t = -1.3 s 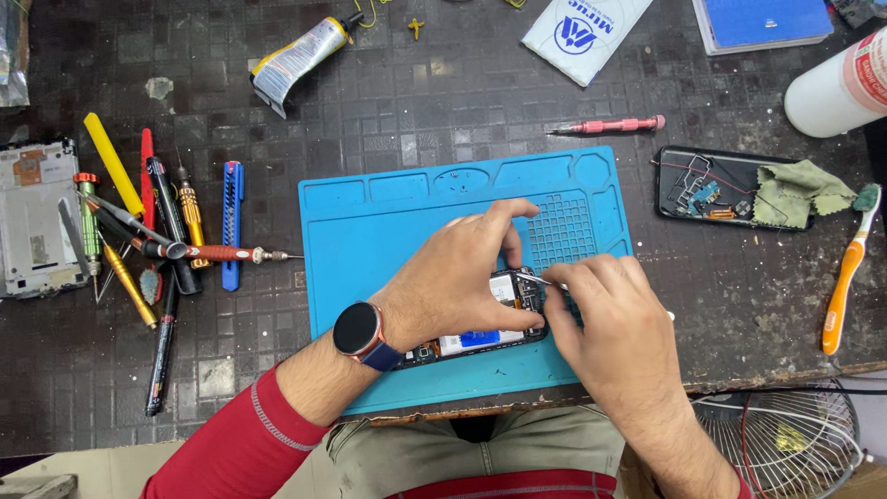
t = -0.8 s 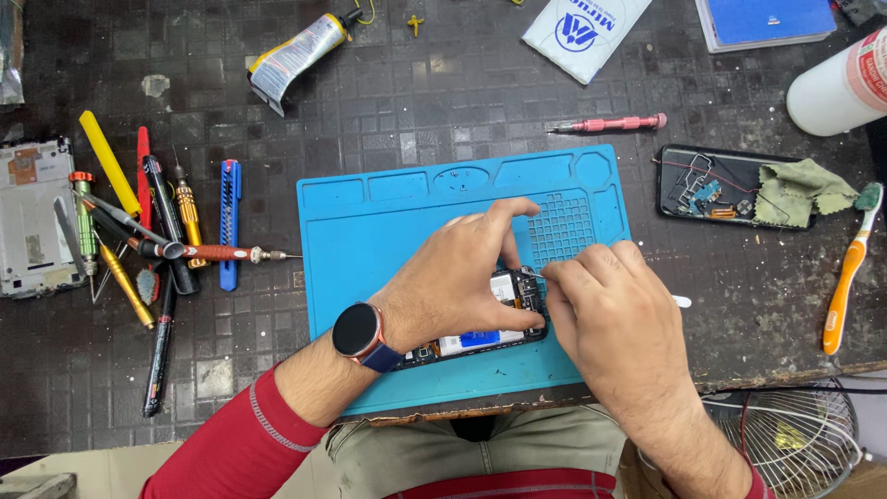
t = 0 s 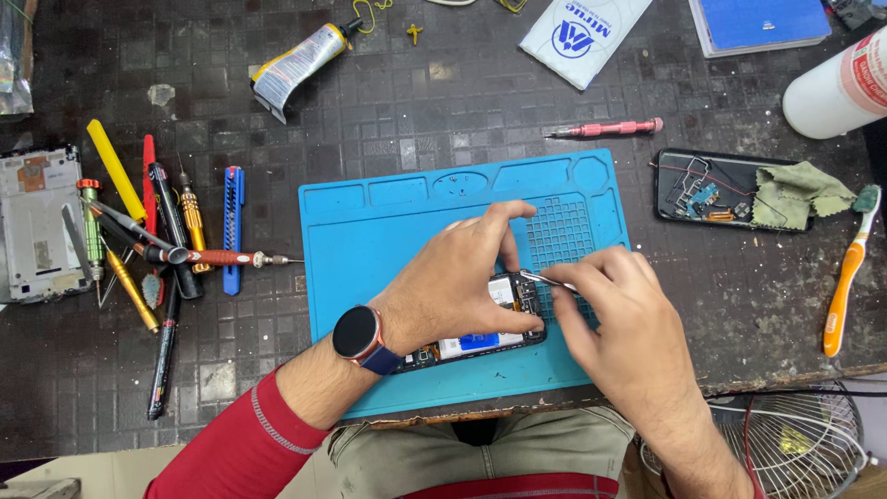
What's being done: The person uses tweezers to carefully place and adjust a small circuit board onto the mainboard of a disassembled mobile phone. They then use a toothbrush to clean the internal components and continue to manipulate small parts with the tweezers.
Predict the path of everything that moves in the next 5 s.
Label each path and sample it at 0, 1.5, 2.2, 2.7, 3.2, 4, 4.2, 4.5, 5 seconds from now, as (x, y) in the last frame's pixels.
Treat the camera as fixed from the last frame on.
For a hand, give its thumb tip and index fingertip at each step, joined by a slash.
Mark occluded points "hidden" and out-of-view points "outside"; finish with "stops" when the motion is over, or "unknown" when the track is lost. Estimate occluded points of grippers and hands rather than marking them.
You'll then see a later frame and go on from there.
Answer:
metal tweezers: (557, 284) (610, 248) (602, 265) (590, 292) (588, 256) (604, 242) (585, 273) (593, 250) (570, 216)
right hand: (559, 295)/(554, 275) (559, 258)/(560, 256) (547, 265)/(557, 268) (539, 274)/(553, 270) (551, 259)/(557, 263) (553, 254)/(557, 260) (535, 267)/(548, 265) (542, 260)/(550, 262) (534, 248)/(542, 244)

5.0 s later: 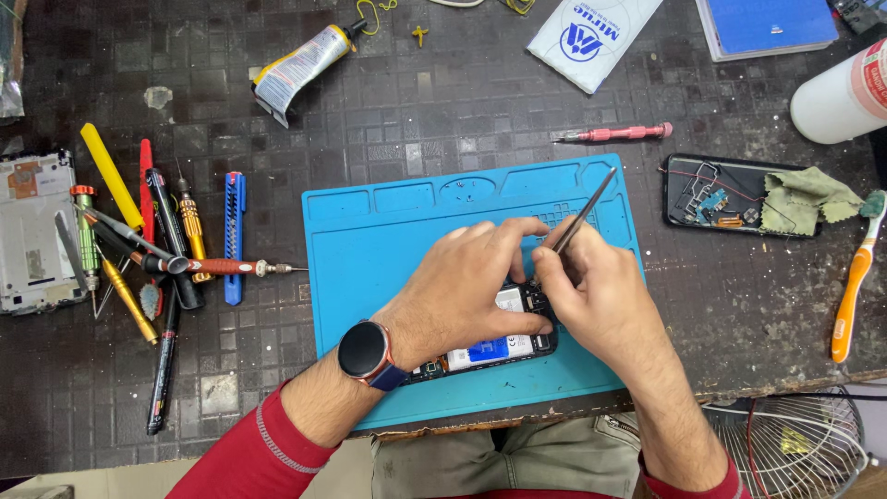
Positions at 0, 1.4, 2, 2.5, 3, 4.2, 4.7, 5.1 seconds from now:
metal tweezers: (577, 223) (627, 311) (617, 322) (608, 338) (602, 343) (617, 329) (608, 342) (605, 342)
right hand: (540, 256)/(548, 252) (578, 296)/(598, 293) (570, 303)/(588, 304) (561, 311)/(580, 313) (553, 313)/(572, 314) (571, 312)/(600, 308) (562, 314)/(587, 317) (557, 315)/(583, 318)

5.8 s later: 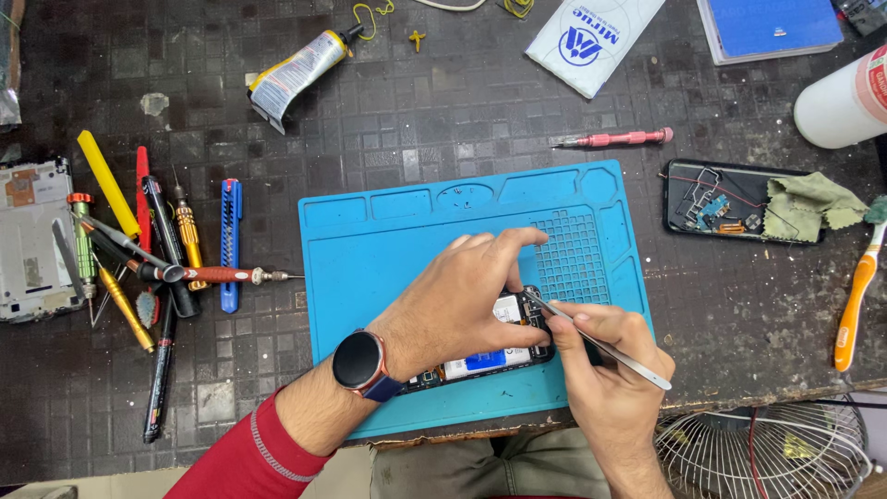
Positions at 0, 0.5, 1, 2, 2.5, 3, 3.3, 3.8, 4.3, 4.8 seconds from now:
metal tweezers: (603, 347) (613, 318) (631, 308) (600, 258) (615, 273) (611, 282) (608, 275) (590, 255) (591, 244) (591, 253)
right hand: (557, 322)/(577, 324) (567, 307)/(588, 303) (575, 297)/(585, 295) (559, 266)/(560, 274) (565, 273)/(566, 278) (559, 280)/(564, 281) (552, 283)/(562, 278) (543, 272)/(545, 272) stops

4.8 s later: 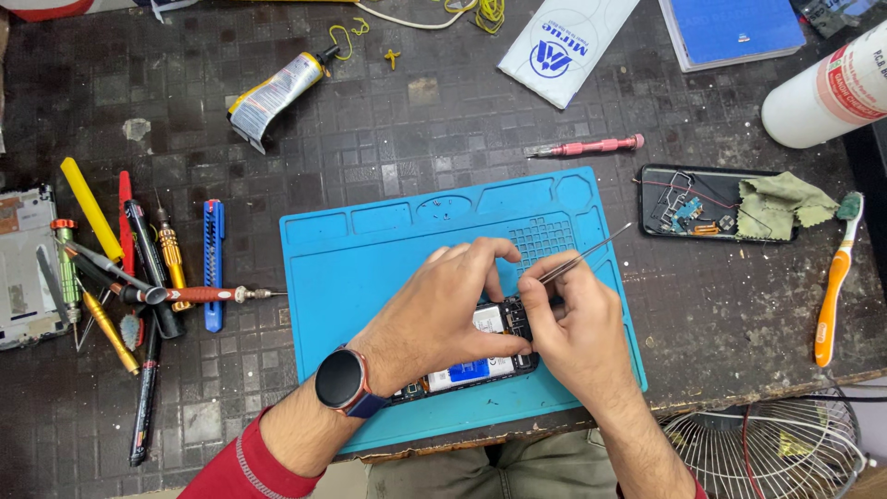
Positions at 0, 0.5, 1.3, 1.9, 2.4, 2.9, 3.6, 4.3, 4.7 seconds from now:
metal tweezers: (571, 261) (568, 259) (574, 266) (569, 294) (562, 253) (553, 241) (602, 254) (583, 274) (582, 286)
right hand: (526, 279)/(533, 279) (523, 280)/(530, 281) (526, 281)/(534, 282) (515, 295)/(531, 288) (515, 282)/(523, 279) (511, 286)/(515, 280) (559, 276)/(551, 263) (547, 283)/(553, 278) (543, 292)/(554, 288)

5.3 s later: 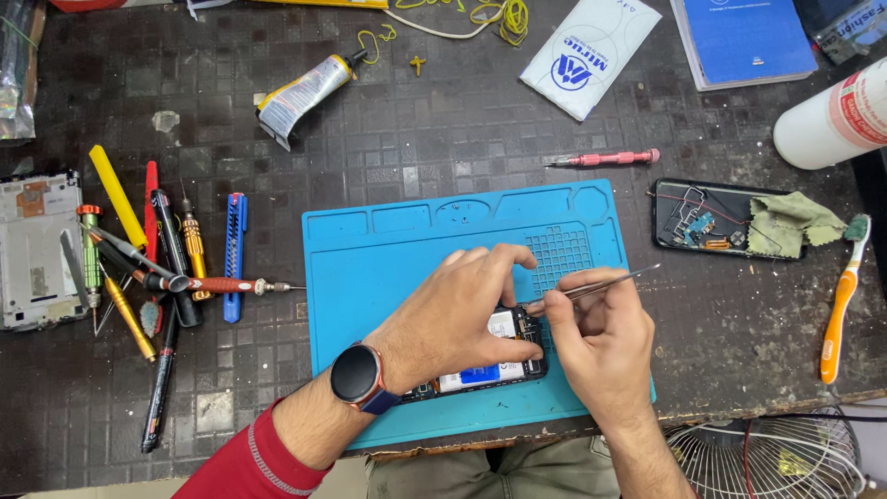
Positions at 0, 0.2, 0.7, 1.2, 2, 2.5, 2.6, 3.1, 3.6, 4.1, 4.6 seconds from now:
metal tweezers: (596, 286) (589, 285) (584, 261) (587, 266) (572, 266) (568, 243) (569, 243) (562, 239) (571, 246) (585, 250) (568, 269)
left hand: (535, 360)/(531, 266) (534, 360)/(531, 265) (530, 391)/(533, 265) (532, 394)/(533, 265) (534, 397)/(530, 267) (532, 393)/(527, 266) (533, 393)/(527, 263) (533, 396)/(523, 264) (535, 392)/(529, 266) stops
right hand: (552, 296)/(569, 284) (551, 292)/(567, 283) (550, 277)/(553, 276) (550, 279)/(555, 279) (540, 283)/(540, 279) (535, 274)/(535, 282) (536, 273)/(535, 281) (533, 272)/(531, 280) (543, 271)/(537, 274) (546, 273)/(542, 270) (538, 281)/(541, 273)

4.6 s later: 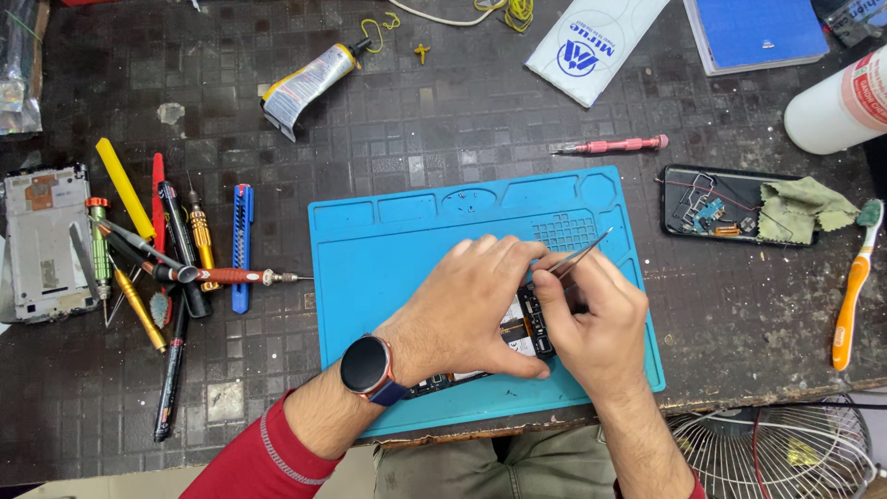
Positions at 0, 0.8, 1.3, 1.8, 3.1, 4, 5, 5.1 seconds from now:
metal tweezers: (574, 258) (574, 232) (606, 239) (636, 240) (560, 271) (576, 282) (607, 300) (604, 300)
left hand: (544, 375)/(537, 253) (543, 376)/(533, 249) (543, 379)/(540, 254) (543, 387)/(542, 261) (522, 269)/(518, 259) (542, 374)/(535, 261) (528, 380)/(516, 287) (527, 383)/(514, 288)
right hand: (543, 270)/(547, 262) (545, 256)/(543, 267) (574, 253)/(559, 258) (579, 253)/(596, 230) (557, 274)/(576, 255) (557, 285)/(564, 273) (543, 305)/(545, 293) (542, 305)/(544, 293)

